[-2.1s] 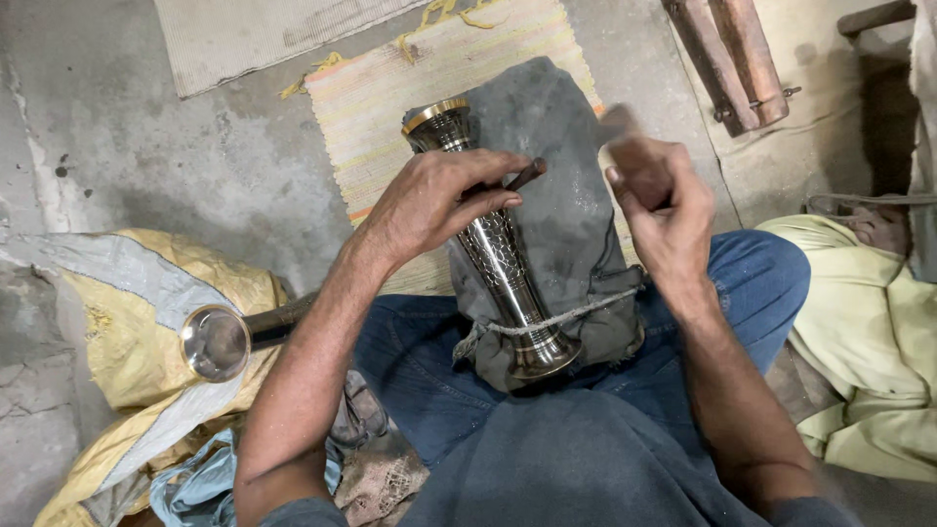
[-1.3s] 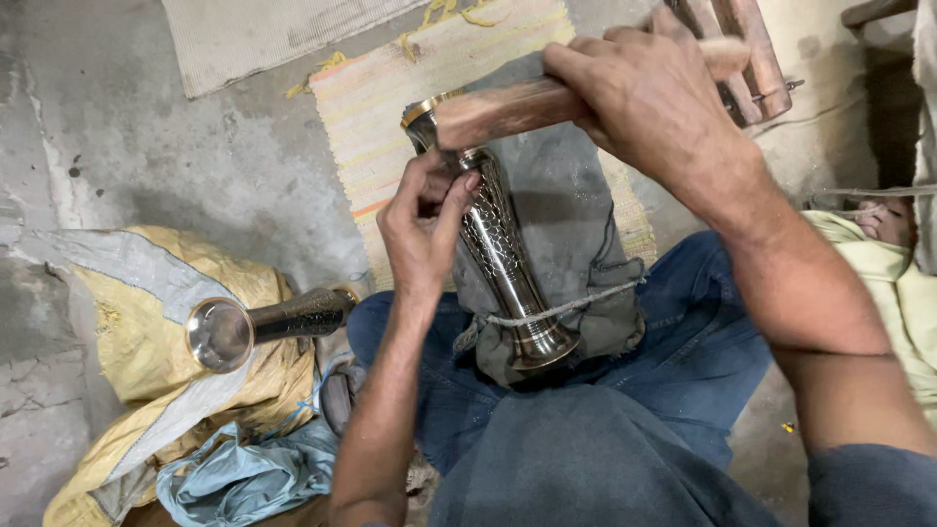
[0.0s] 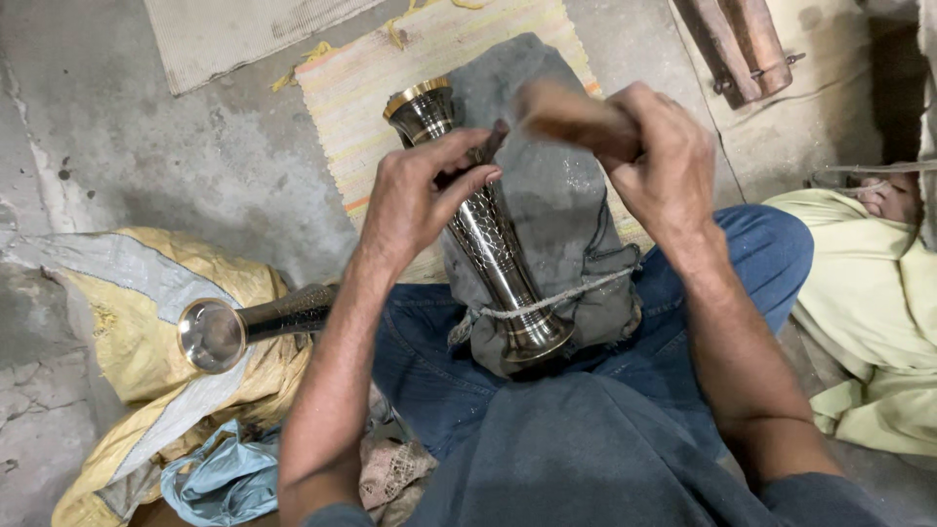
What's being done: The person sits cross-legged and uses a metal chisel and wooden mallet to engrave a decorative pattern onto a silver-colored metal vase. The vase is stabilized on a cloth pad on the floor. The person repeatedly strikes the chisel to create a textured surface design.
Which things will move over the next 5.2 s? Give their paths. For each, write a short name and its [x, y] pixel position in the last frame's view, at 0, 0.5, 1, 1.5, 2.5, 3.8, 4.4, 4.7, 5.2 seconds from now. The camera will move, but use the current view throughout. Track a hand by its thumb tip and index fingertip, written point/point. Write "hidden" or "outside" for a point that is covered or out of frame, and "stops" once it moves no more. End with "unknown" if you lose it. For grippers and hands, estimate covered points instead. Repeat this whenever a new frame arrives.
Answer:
metal chisel: [489, 146] [517, 176] [516, 175] [354, 147] [477, 96] [464, 95] [483, 103] [471, 97] [472, 100]
wooden mallet stick: [600, 126] [612, 176] [614, 170] [562, 171] [568, 34] [585, 55] [578, 56] [570, 16] [559, 51]
left hand: [492, 180]/[486, 139] [504, 204]/[518, 171] [504, 201]/[513, 162] [376, 147]/[358, 122] [488, 114]/[491, 85] [479, 112]/[477, 74] [491, 113]/[493, 77] [479, 109]/[480, 79] [478, 123]/[478, 85]
right hand: [601, 128]/[616, 117] [613, 186]/[633, 164] [606, 186]/[619, 160] [574, 192]/[580, 157] [550, 76]/[566, 35] [570, 97]/[587, 70] [579, 85]/[591, 53] [569, 78]/[584, 41] [555, 75]/[561, 28]

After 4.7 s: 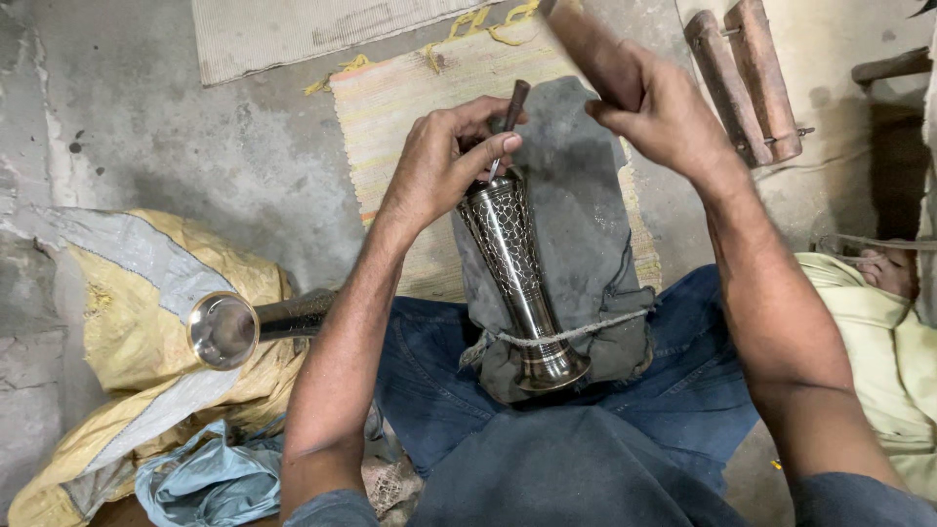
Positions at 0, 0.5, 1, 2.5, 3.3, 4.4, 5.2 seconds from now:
metal chisel: [508, 127] [510, 130] [500, 124] [485, 127] [479, 128] [491, 132] [468, 137]
wooden mallet stick: [608, 66] [595, 96] [628, 87] [572, 79] [617, 55] [590, 83] [549, 54]
left hand: [515, 140]/[519, 112] [514, 153]/[517, 117] [509, 145]/[519, 112] [493, 144]/[492, 114] [487, 144]/[497, 111] [494, 150]/[500, 121] [477, 146]/[476, 120]
right hand: [599, 121]/[618, 90] [589, 117]/[600, 76] [599, 122]/[623, 89] [574, 100]/[582, 65] [595, 89]/[624, 64] [592, 109]/[604, 60] [557, 83]/[561, 48]

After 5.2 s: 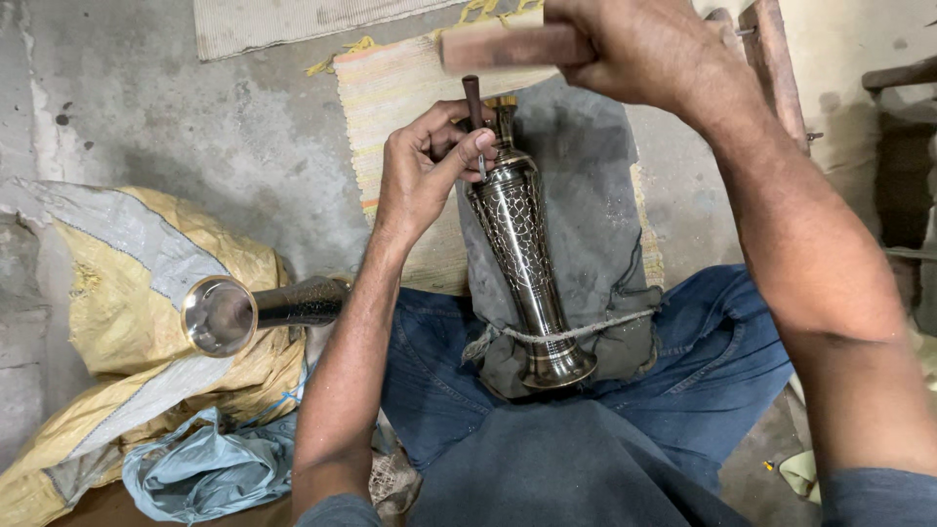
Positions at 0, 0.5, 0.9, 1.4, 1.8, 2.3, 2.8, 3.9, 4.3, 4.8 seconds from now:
metal chisel: [477, 126] [483, 131] [487, 132] [391, 151] [503, 106] [510, 111] [523, 120] [514, 118] [508, 112] [518, 118]
wooden mallet stick: [564, 44] [568, 68] [587, 72] [521, 131] [588, 119] [607, 111] [616, 110] [618, 71] [624, 80] [605, 100]
left hand: [487, 136]/[486, 109] [486, 148]/[492, 118] [486, 153]/[494, 121] [404, 151]/[399, 136] [509, 119]/[503, 90] [522, 124]/[520, 98] [531, 138]/[535, 108] [523, 132]/[519, 98] [516, 128]/[519, 94] [528, 131]/[534, 105]
right hand: [570, 75]/[577, 39] [569, 76]/[588, 45] [579, 83]/[587, 44] [496, 189]/[500, 81] [553, 149]/[585, 92] [588, 141]/[609, 102] [604, 132]/[627, 103] [592, 125]/[593, 72] [593, 122]/[614, 96] [594, 115]/[610, 81]

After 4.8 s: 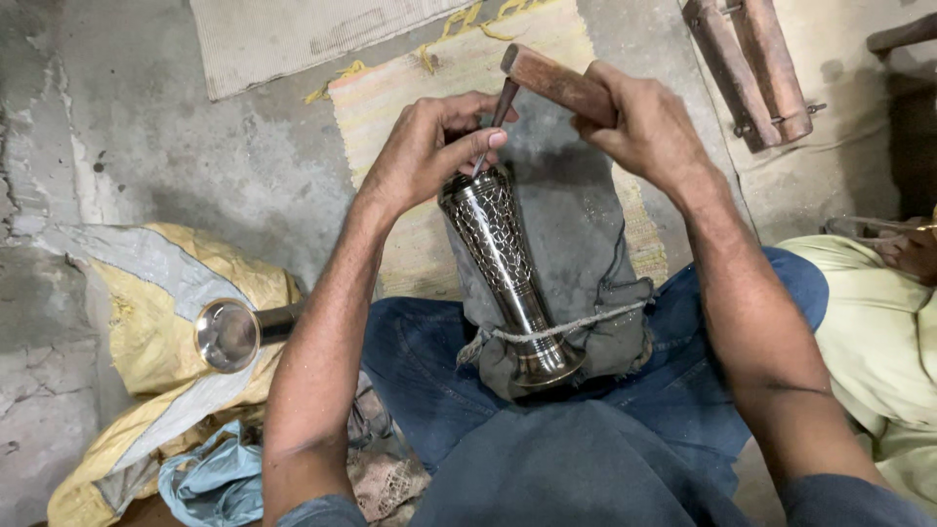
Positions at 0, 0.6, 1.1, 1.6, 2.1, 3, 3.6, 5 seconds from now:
metal chisel: [495, 124] [476, 124] [486, 128] [471, 122] [483, 126] [462, 134] [475, 137] [460, 131]
wooden mallet stick: [586, 97] [565, 73] [571, 39] [595, 78] [586, 65] [550, 35] [572, 77] [550, 54]
left hand: [505, 136]/[511, 110] [486, 134]/[484, 110] [492, 144]/[491, 111] [482, 136]/[489, 107] [492, 139]/[498, 114] [470, 143]/[466, 118] [482, 148]/[483, 115] [470, 138]/[471, 113]
right hand: [576, 113]/[588, 77] [558, 108]/[565, 63] [557, 85]/[569, 51] [587, 103]/[603, 77] [576, 90]/[594, 63] [545, 82]/[564, 47] [574, 94]/[576, 48] [556, 73]/[562, 45]

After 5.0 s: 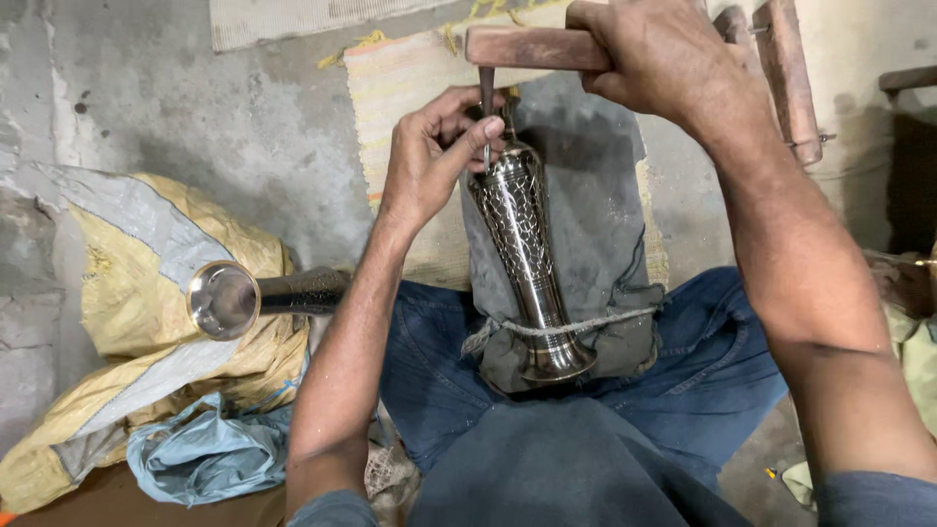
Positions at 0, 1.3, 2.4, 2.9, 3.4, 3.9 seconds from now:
metal chisel: [486, 116] [445, 98] [519, 110] [516, 111] [498, 108] [503, 113]
wooden mallet stick: [583, 50] [539, 128] [635, 60] [628, 60] [585, 66] [609, 64]
left hand: [497, 124]/[499, 98] [454, 105]/[445, 83] [528, 128]/[535, 101] [524, 124]/[525, 92] [507, 119]/[502, 92] [511, 124]/[510, 91]
right hand: [586, 70]/[597, 42] [522, 176]/[511, 89] [605, 104]/[626, 65] [602, 105]/[615, 62] [589, 96]/[591, 41] [585, 96]/[608, 60]

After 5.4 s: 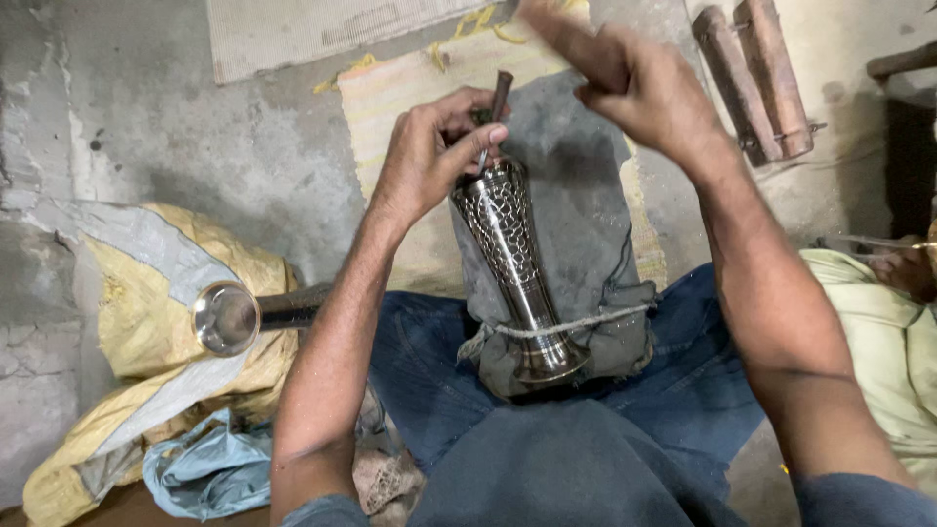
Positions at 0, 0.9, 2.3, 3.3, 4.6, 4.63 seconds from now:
metal chisel: [493, 119] [478, 124] [477, 126] [474, 136] [496, 117] [498, 119]
wooden mallet stick: [593, 56] [560, 36] [567, 68] [556, 68] [584, 90] [584, 89]
left hand: [501, 130]/[501, 101] [487, 135]/[483, 111] [484, 135]/[487, 107] [479, 146]/[481, 116] [504, 127]/[503, 98] [505, 128]/[504, 99]
right hand: [584, 98]/[596, 49] [572, 82]/[576, 51] [570, 86]/[576, 48] [565, 85]/[568, 41] [576, 131]/[584, 78] [580, 127]/[589, 77]

